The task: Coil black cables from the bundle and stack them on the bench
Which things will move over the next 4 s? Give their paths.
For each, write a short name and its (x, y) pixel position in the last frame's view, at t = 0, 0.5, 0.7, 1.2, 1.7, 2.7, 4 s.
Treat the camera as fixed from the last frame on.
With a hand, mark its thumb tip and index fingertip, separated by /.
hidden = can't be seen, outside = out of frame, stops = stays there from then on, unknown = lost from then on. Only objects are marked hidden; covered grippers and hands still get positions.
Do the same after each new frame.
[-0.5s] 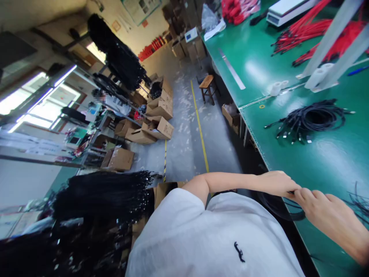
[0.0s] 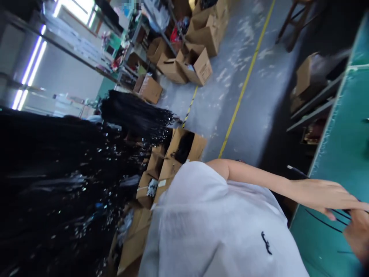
black USB cable: (310, 195) (320, 187) (338, 201) outside outside outside outside

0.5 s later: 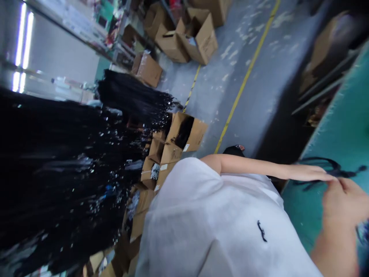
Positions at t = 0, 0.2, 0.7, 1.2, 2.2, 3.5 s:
black USB cable: (318, 171) (336, 183) outside outside outside outside
left hand: (321, 178)/(325, 181) (327, 186)/(324, 183) outside outside outside outside
right hand: (327, 177)/(321, 183) (322, 186)/(316, 186) outside outside outside outside

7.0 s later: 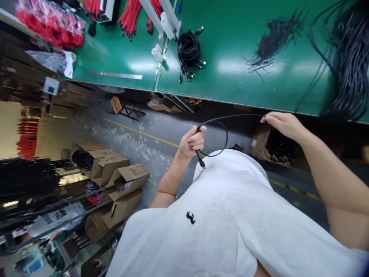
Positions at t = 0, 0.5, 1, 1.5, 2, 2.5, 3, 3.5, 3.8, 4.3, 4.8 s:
black USB cable: (213, 135) (218, 134) (219, 140) (181, 128) (202, 126) (245, 145) (228, 149) (228, 132) (196, 118) (252, 119) (239, 127)
left hand: (192, 124)/(200, 128) (226, 136)/(228, 141) (208, 127)/(212, 136) (169, 115)/(173, 106) (194, 116)/(201, 116) (237, 136)/(237, 147) (218, 142)/(227, 153) (193, 109)/(209, 105) (169, 100)/(174, 87) (270, 126)/(270, 129) (228, 103)/(246, 105)
right hand: (267, 119)/(263, 125) (245, 139)/(241, 142) (260, 118)/(255, 121) (292, 135)/(287, 138) unknown

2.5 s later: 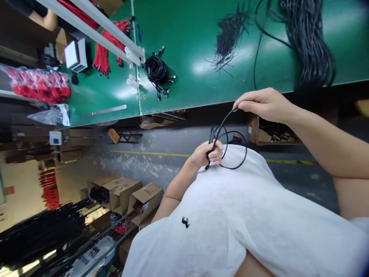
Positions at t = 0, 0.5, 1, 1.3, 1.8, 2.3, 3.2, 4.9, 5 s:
black USB cable: (225, 146) (216, 150) (208, 138) (175, 134) (222, 121) (219, 127) (220, 127) (241, 124) (254, 127)
left hand: (215, 140)/(219, 149) (200, 151)/(211, 158) (169, 129)/(183, 119) (146, 128)/(146, 116) (239, 123)/(244, 123) (198, 112)/(214, 109) (197, 111)/(213, 114) (258, 130)/(259, 131) (271, 139)/(270, 144)
right hand: (238, 105)/(233, 110) (255, 111)/(254, 115) unknown

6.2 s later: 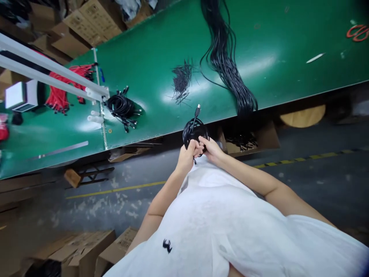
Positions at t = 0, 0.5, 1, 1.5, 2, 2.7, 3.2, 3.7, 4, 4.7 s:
black USB cable: (195, 136) (191, 147) (183, 157) (171, 148) (158, 144) (150, 136) (164, 127) (146, 125) (145, 125) (147, 135)
left hand: (195, 138)/(198, 148) (189, 151)/(188, 161) (177, 158)/(181, 164) (159, 145)/(166, 147) (146, 141)/(150, 142) (140, 134)/(156, 140) (163, 127)/(176, 133) (129, 119)/(141, 127) (125, 126)/(137, 133) (140, 132)/(150, 137)
right hand: (197, 134)/(202, 138) (189, 133)/(180, 129) (177, 147)/(176, 148) (176, 139)/(180, 139) (164, 141)/(169, 130) (170, 129)/(174, 133) (167, 125)/(157, 127) (147, 119)/(157, 122) (144, 114)/(152, 120) (145, 112)/(146, 114)

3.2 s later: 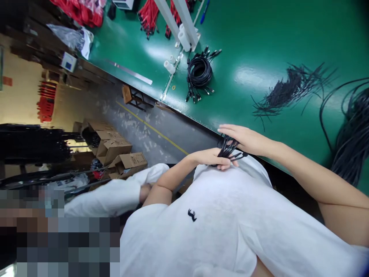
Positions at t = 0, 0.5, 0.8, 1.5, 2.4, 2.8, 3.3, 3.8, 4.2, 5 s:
black USB cable: (229, 148) (216, 137) (215, 132) (209, 143) (193, 146) (212, 149) (216, 156) (209, 137) (213, 150) (205, 147)
left hand: (233, 163)/(236, 168) (211, 131)/(213, 140) (199, 124)/(204, 137) (206, 134)/(209, 144) (191, 138)/(198, 134) (214, 152)/(218, 157) (223, 168)/(225, 170) (207, 142)/(210, 148) (219, 164)/(222, 168) (200, 143)/(202, 145)
right hand: (231, 141)/(220, 134) (222, 129)/(225, 133) (222, 121)/(221, 126) (228, 129)/(225, 125) (265, 144)/(264, 144) (228, 152)/(226, 150) (212, 145)/(206, 141) (212, 139)/(217, 141) (217, 138)/(202, 132) (205, 134)/(212, 136)

